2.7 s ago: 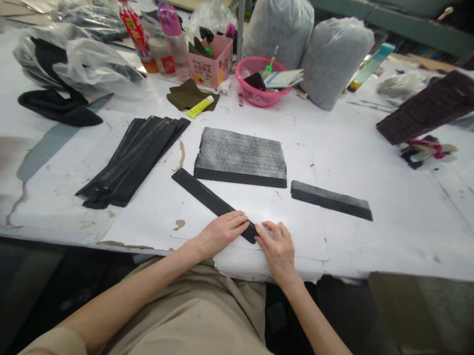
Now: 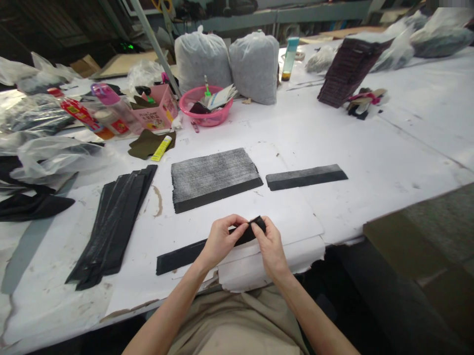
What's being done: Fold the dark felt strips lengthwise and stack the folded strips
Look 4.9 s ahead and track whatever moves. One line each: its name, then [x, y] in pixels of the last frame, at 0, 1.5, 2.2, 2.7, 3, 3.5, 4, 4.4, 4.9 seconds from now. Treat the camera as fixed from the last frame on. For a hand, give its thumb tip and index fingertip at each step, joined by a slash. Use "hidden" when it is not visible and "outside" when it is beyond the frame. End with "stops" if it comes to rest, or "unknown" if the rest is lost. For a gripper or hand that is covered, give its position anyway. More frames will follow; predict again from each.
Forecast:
long black felt strip: [209, 246] [211, 255] [210, 257] [209, 259] [207, 259] [204, 258] [200, 248] [191, 258] [191, 260]
left hand: [247, 224]/[249, 228] [244, 222]/[246, 229] [244, 225]/[242, 232] [247, 221]/[245, 227] [246, 220]/[243, 227] [244, 227]/[244, 228] [221, 241]/[222, 239] [226, 272]/[235, 277] [227, 273]/[237, 280]
right hand: [254, 224]/[253, 226] [249, 222]/[249, 224] [247, 224]/[249, 227] [246, 226]/[248, 229] [246, 226]/[247, 229] [248, 225]/[248, 228] [243, 241]/[246, 234] [233, 261]/[236, 254] [236, 269]/[238, 263]

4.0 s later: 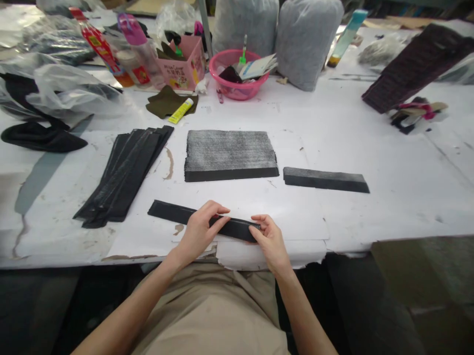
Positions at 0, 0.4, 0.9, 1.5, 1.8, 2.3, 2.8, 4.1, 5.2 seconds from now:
long black felt strip: [206, 221] [195, 227] [195, 230] [193, 231] [192, 230] [193, 232] [195, 231] [195, 231] [198, 231]
left hand: [228, 220]/[229, 218] [227, 250]/[233, 256] [228, 251]/[235, 259] [233, 254]/[238, 261] [232, 255]/[238, 259] [234, 258]/[240, 267] [236, 258]/[241, 265] [239, 257]/[240, 272] [238, 258]/[240, 267]
right hand: [250, 226]/[253, 220] [237, 242]/[239, 235] [237, 250]/[239, 244] [247, 252]/[243, 250] [238, 249]/[236, 249] [239, 251]/[238, 255] stops

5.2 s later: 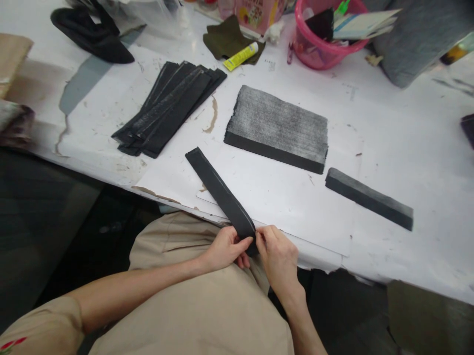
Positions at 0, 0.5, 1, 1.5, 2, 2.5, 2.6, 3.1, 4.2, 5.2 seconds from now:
long black felt strip: [224, 197] [226, 197] [227, 198] [231, 195] [232, 195] [232, 195] [232, 194] [232, 196] [233, 200] [235, 200]
left hand: [260, 239]/[254, 246] [260, 237]/[255, 245] [262, 240]/[256, 242] [261, 239]/[258, 242] [259, 231]/[255, 237] [259, 232]/[254, 241] [259, 231]/[254, 239] [260, 234]/[256, 240] [258, 228]/[253, 245] [257, 229]/[254, 241]
right hand: [261, 234]/[257, 237] [262, 233]/[258, 235] [260, 233]/[256, 234] [263, 231]/[261, 233] [260, 231]/[257, 231] [261, 229]/[260, 232] [263, 228]/[258, 232] [259, 228]/[256, 232] [262, 226]/[260, 231] [262, 222]/[259, 227]

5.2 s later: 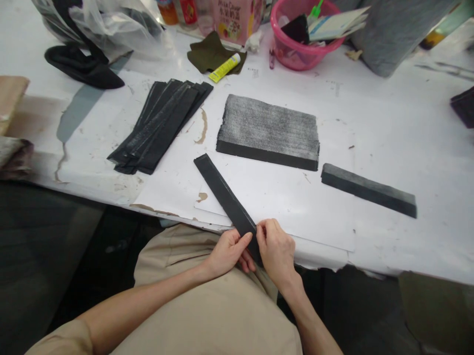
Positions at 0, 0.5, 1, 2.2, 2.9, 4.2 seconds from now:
long black felt strip: [232, 206] [230, 200] [232, 190] stops
left hand: [256, 233]/[255, 246] [254, 222]/[256, 232] [251, 207]/[257, 199] [251, 207]/[262, 204] [248, 205]/[265, 207] [248, 210]/[265, 211]
right hand: [262, 226]/[259, 231] [260, 225]/[258, 216] [262, 209]/[262, 204] [265, 214]/[266, 208] [267, 214]/[267, 212] [269, 221]/[268, 215]

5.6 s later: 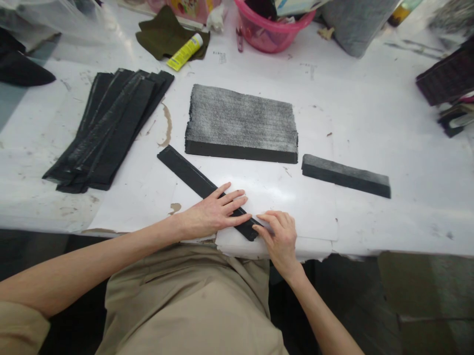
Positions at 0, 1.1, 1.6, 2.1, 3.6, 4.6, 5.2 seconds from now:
long black felt strip: [210, 192] [211, 204] stops
left hand: [231, 218]/[249, 216] [247, 209]/[251, 205] [260, 213]/[260, 214] [257, 211]/[256, 216] [254, 213]/[253, 217] stops
right hand: [256, 224]/[259, 218] [268, 218]/[265, 217] [265, 217]/[261, 216] stops

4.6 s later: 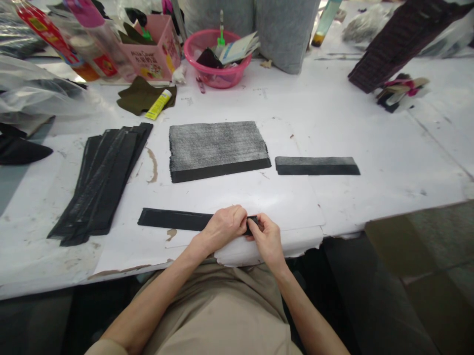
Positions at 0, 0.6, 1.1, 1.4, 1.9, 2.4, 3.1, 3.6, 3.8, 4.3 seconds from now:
long black felt strip: [199, 221] [199, 221] [197, 222] [200, 221] [201, 221] [200, 221] [200, 221] [200, 223] [199, 223] [211, 222]
left hand: [242, 218]/[243, 223] [241, 219]/[241, 224] [238, 216]/[244, 214] [233, 205]/[238, 198] [236, 226]/[243, 219] [237, 227]/[241, 221] [236, 228]/[244, 219] [227, 225]/[231, 220] [231, 224]/[232, 215] [239, 216]/[238, 216]
right hand: [248, 219]/[249, 224] [249, 220]/[248, 224] [251, 220]/[250, 224] [255, 219]/[255, 223] [256, 226]/[251, 219] [256, 226]/[252, 225] [256, 227]/[251, 222] [247, 227]/[253, 221] [247, 226]/[253, 224] [252, 209]/[253, 208]

